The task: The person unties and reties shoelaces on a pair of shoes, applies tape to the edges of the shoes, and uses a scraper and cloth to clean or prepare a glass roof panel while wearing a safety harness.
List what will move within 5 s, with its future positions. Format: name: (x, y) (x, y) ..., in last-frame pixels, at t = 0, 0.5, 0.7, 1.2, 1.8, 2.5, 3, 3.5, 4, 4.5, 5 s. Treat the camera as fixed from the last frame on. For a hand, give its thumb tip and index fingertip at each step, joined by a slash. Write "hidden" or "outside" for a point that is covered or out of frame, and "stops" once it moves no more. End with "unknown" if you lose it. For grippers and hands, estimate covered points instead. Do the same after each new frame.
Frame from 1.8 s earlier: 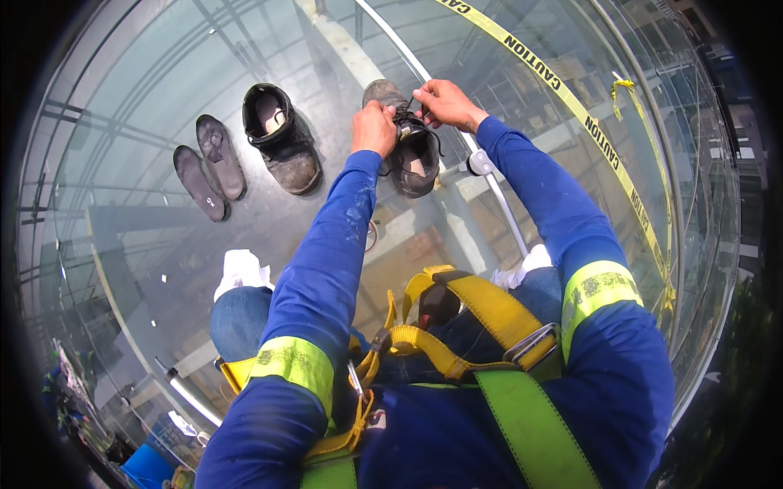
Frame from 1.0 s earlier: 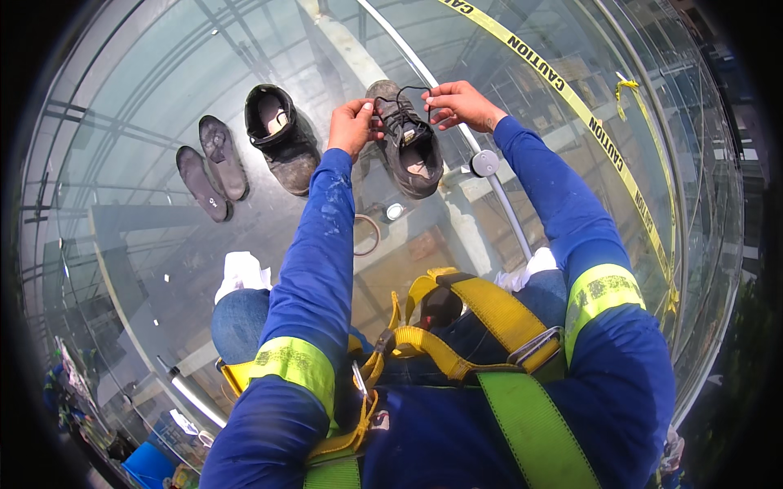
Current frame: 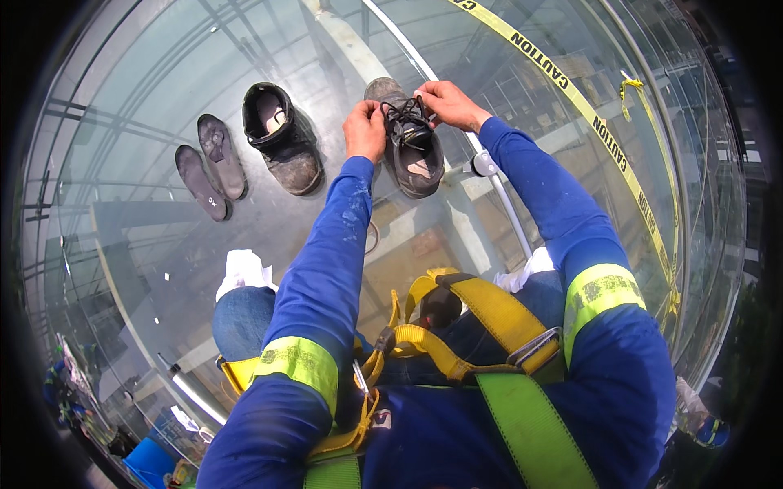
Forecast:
black work shoe with yellow tongue tag: (407, 138) (408, 136) (406, 137) (407, 137) (411, 136) (412, 137) (410, 139) (404, 146) (391, 132) (469, 133) (470, 123)
left hand: (383, 110)/(380, 110) (385, 125)/(388, 118) (386, 122)/(385, 116) (385, 118)/(384, 115) (388, 118)/(387, 110) (402, 144)/(381, 108) (376, 147)/(369, 116) (382, 129)/(384, 119) (375, 109)/(357, 108) (438, 122)/(423, 92) (422, 127)/(409, 106)
right hand: (417, 95)/(415, 101) (426, 113)/(418, 110) (417, 111)/(416, 110) (413, 108)/(414, 109) (417, 101)/(407, 101) (411, 97)/(414, 92) (441, 131)/(437, 110) (413, 128)/(411, 117) (413, 102)/(416, 109) (491, 127)/(489, 126) (489, 116)/(488, 119)

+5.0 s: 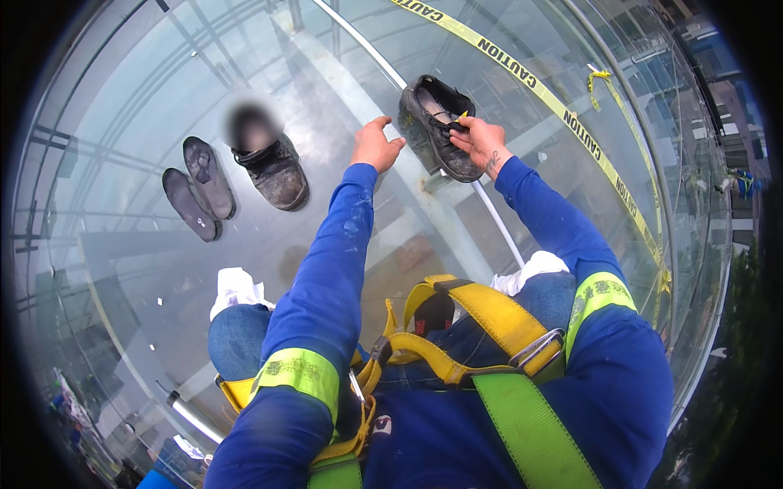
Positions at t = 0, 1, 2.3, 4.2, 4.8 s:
black work shoe with scuffed toe: (269, 158) (360, 145) stops
left hand: (396, 136)/(382, 118) (364, 154)/(340, 138) (373, 203)/(349, 187) (168, 383)/(162, 382) (246, 475)/(237, 482)
right hand: (458, 119)/(458, 123) (383, 211)/(401, 148) (376, 195)/(402, 148) (332, 52)/(326, 38) (334, 81)/(326, 71)

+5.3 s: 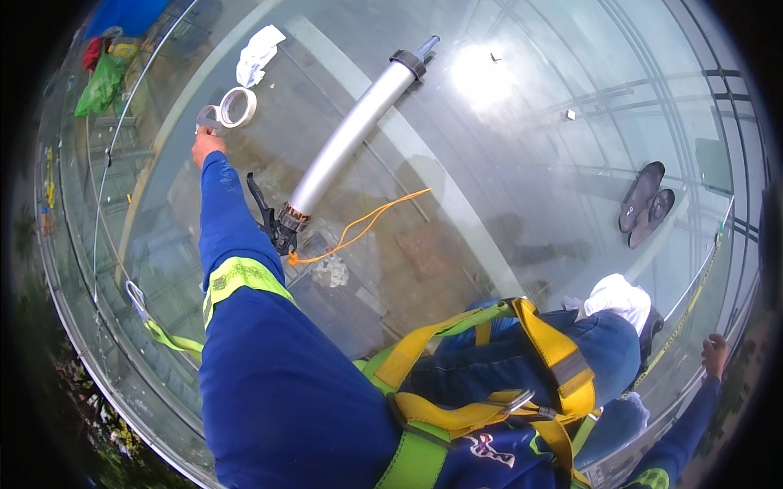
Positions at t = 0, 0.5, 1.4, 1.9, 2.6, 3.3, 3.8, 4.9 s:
small flat scraper: (208, 119) (168, 150) (674, 394) (667, 381) (601, 386) (599, 367) (605, 364) (607, 374)
left hand: (209, 135)/(203, 129) (186, 151)/(178, 142) (671, 387)/(678, 378) (664, 374)/(668, 372) (592, 365)/(599, 347) (590, 343)/(610, 313) (597, 353)/(625, 328) (601, 358)/(630, 325)
right hand: (705, 340)/(709, 335) (684, 340)/(689, 335) (668, 393)/(675, 380) (665, 377)/(665, 372) (589, 385)/(595, 383) (585, 370)/(595, 363) (593, 363)/(602, 357) (604, 369)/(614, 382)

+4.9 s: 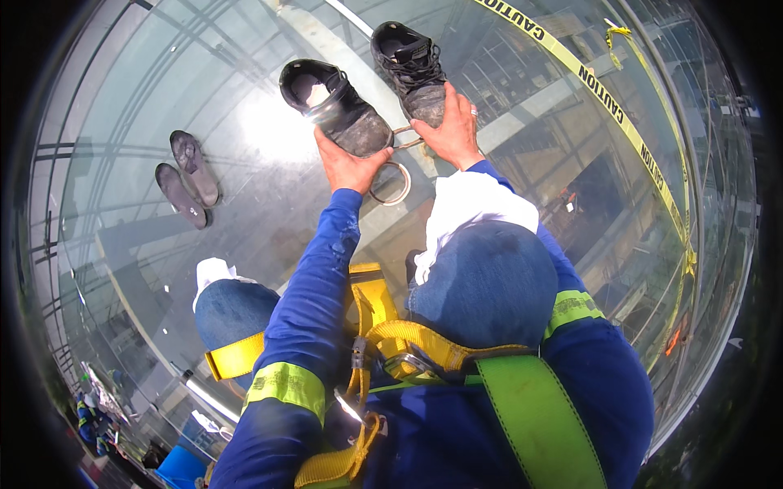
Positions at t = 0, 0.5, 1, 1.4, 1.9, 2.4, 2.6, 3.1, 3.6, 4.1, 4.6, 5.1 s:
black work shoe with yellow tongue tag: (412, 77) (395, 81) (397, 86) (399, 86) (402, 85) stops
dark insole with white lettering: (180, 196) (180, 196) (180, 196) (180, 196) (180, 196) (184, 193) (218, 176) (277, 168) (280, 160) (281, 157) (274, 161) (262, 180)
wrinkled dark insole: (194, 167) (194, 167) (194, 167) (194, 167) (194, 167) (202, 167) (241, 145) (304, 136) (311, 135) (311, 135) (296, 128) (280, 149)
thin roll of masking tape: (389, 182) (389, 182) (389, 182) (389, 182) (389, 182) (389, 182) (389, 182) (389, 182) (372, 195) (333, 209) (329, 219) (329, 219)
left hand: (386, 151)/(315, 127) (375, 138)/(309, 125) (355, 125)/(337, 87) (343, 120)/(352, 87) (338, 108)/(319, 91) (225, 195)/(206, 191) (279, 174)/(254, 170) (290, 184)/(265, 180) (292, 183)/(277, 180) (281, 180)/(273, 183) (265, 172)/(250, 182) (274, 185)/(269, 183)
right hand: (419, 125)/(452, 86) (402, 129)/(434, 91) (407, 81)/(384, 51) (414, 85)/(395, 77) (414, 91)/(392, 59) (446, 110)/(448, 98) (420, 150)/(421, 144) (342, 197)/(334, 186) (391, 219)/(390, 206) (360, 217)/(352, 204) (314, 179)/(316, 160) (301, 183)/(300, 163)

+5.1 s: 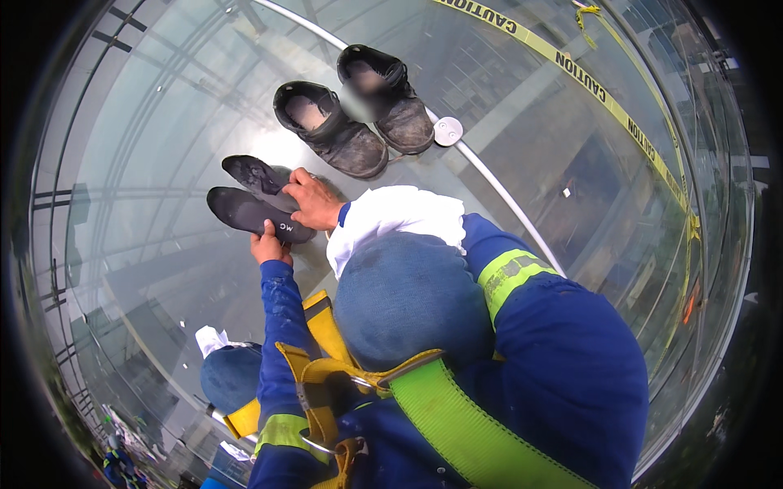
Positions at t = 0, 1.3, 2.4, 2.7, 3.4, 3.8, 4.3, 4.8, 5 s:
black work shoe with yellow tongue tag: (387, 99) (354, 106) (362, 104) stops
black work shoe with scuffed toe: (330, 130) (330, 130) (330, 130) (330, 130) (314, 138) stops
dark insole with white lettering: (257, 215) hidden hidden (445, 161) (430, 168) (426, 173) (426, 173) hidden hidden
wrinkled dark insole: (269, 182) (450, 189) (430, 170) (424, 173) (415, 191) (399, 200) stops
thin roll of masking tape: (324, 248) (324, 248) (324, 248) (324, 248) (324, 248) (324, 248) (324, 248) (314, 236) (244, 268)
left hand: (269, 219)/(264, 216) (378, 171)/(391, 134) (345, 206)/(339, 211) (408, 182)/(396, 183) (339, 170)/(346, 175) (337, 154)/(345, 170) (331, 166)/(333, 183) (318, 230)/(309, 222) (276, 245)/(270, 245)
right hand: (295, 214)/(291, 194) (487, 243)/(472, 214) (464, 189)/(472, 176) (463, 187)/(468, 183) (478, 215)/(476, 214) (457, 207)/(456, 201) (450, 195)/(451, 185) (371, 196)/(368, 179) (331, 202)/(326, 178)

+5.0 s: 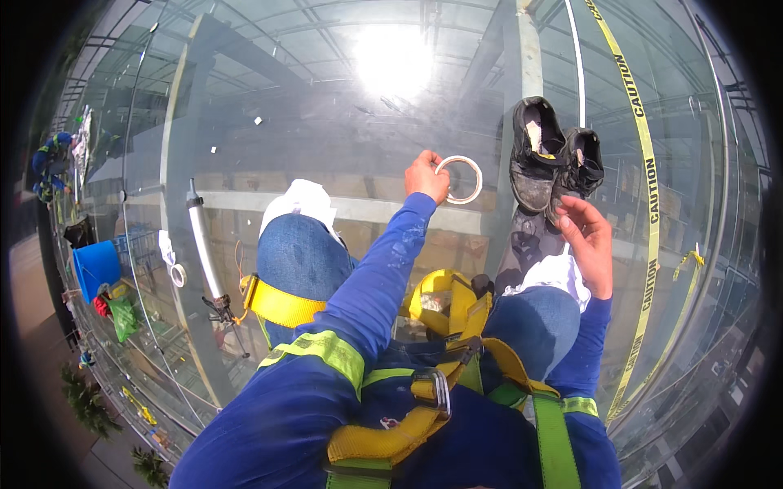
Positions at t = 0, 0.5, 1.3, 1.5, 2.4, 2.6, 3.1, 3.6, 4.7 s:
thin roll of masking tape: (459, 180) (216, 371) outside outside (92, 406) (76, 421) (101, 438) hidden hidden
left hand: (442, 170)/(436, 164) (221, 357)/(232, 350) outside outside (162, 473)/(158, 464) (148, 465)/(145, 457) (125, 444)/(122, 435) (117, 440)/(115, 431) (136, 464)/(135, 457)
right hand: (553, 224)/(555, 206) (536, 354)/(556, 316) (113, 368)/(116, 329) (133, 450)/(125, 429) (91, 396)/(91, 388) (78, 416)/(74, 406) (106, 429)/(100, 423) (176, 459)/(176, 455) (140, 435)/(140, 431)

